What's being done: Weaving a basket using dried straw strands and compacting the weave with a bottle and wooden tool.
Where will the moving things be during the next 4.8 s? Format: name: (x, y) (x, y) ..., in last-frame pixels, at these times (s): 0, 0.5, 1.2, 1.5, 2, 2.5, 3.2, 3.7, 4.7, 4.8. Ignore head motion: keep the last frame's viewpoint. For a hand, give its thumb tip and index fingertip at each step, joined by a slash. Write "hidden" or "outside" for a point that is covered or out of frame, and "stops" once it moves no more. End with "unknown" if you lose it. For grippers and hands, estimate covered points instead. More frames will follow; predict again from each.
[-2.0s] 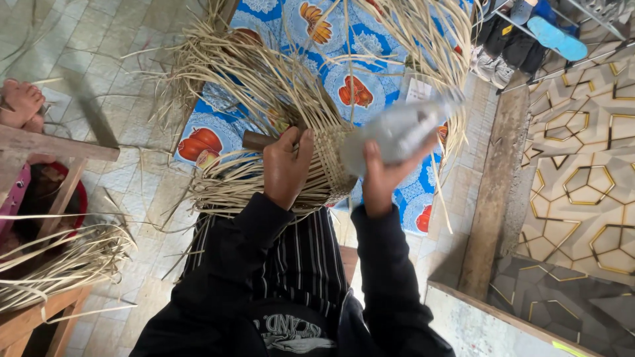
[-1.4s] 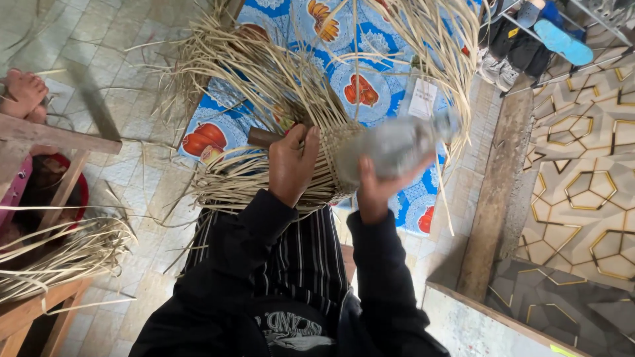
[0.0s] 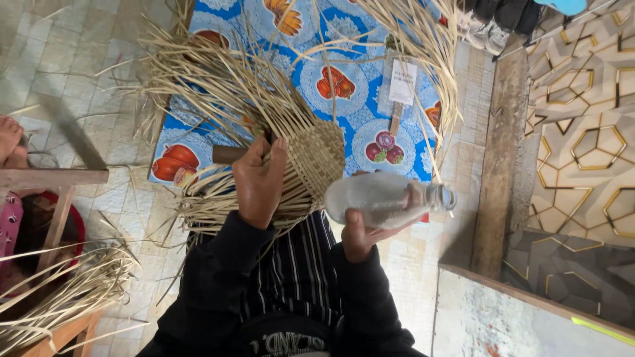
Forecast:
clear glass bottle: (387, 199) (393, 136) (393, 137) (363, 86) (352, 85) (361, 141) (336, 114) (362, 196) (402, 153) (399, 157)
partly woven straw basket: (303, 155) (299, 154) (301, 157) (300, 154) (293, 157) (291, 157) (283, 152) (297, 156) (306, 158) (306, 160)
left hand: (275, 138)/(270, 170) (272, 138)/(271, 171) (277, 144)/(284, 164) (272, 140)/(279, 158) (274, 143)/(279, 168) (273, 139)/(276, 163) (268, 139)/(274, 136) (267, 141)/(280, 149) (263, 144)/(274, 173) (266, 144)/(276, 173)
right hand: (341, 213)/(416, 188) (355, 135)/(438, 129) (351, 119)/(428, 104) (326, 93)/(396, 70) (319, 92)/(389, 69) (325, 156)/(407, 137) (294, 139)/(376, 105) (321, 211)/(388, 173) (365, 153)/(423, 149) (365, 162)/(419, 155)

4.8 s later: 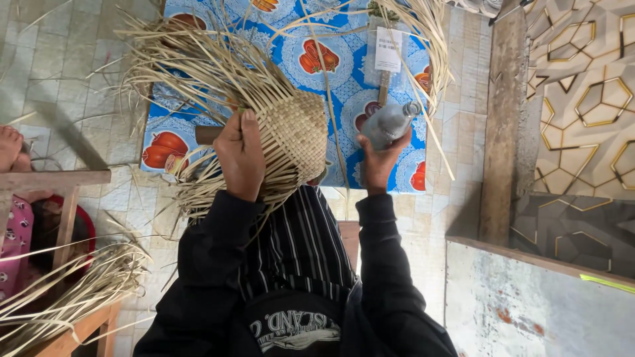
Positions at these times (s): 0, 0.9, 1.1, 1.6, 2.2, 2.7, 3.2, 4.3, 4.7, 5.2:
clear glass bottle: (387, 124) (389, 121) (395, 121) (382, 154) (370, 178) (336, 33) (395, 88) (382, 93) stops
partly woven straw basket: (287, 129) (287, 128) (287, 128) (286, 128) (285, 130) (282, 131) (288, 127) (274, 133) (272, 134) (269, 131)
left hand: (244, 116)/(258, 144) (255, 113)/(258, 140) (269, 109)/(257, 142) (265, 109)/(256, 139) (266, 113)/(254, 143) (268, 114)/(241, 141) (266, 110)/(259, 140) (246, 109)/(259, 136) stops
right hand: (352, 132)/(407, 119) (355, 121)/(417, 116) (365, 112)/(410, 111) (348, 159)/(412, 138) (342, 184)/(402, 164) (316, 39)/(352, 16) (356, 95)/(410, 79) (285, 153)/(305, 130) (285, 144)/(305, 122) (276, 131)/(290, 90)

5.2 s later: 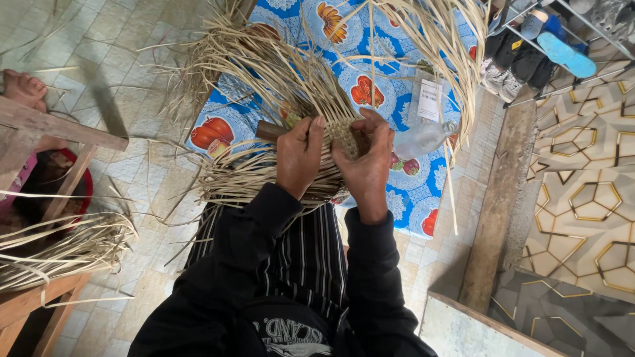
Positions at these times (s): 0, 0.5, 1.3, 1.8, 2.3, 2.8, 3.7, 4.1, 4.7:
right hand: (336, 144)/(363, 112) (335, 134)/(366, 99) (374, 164)/(378, 148) (359, 163)/(354, 156) (352, 145)/(355, 146) (351, 190)/(348, 196) (365, 216)/(360, 224) (354, 160)/(363, 151) (382, 159)/(374, 163)

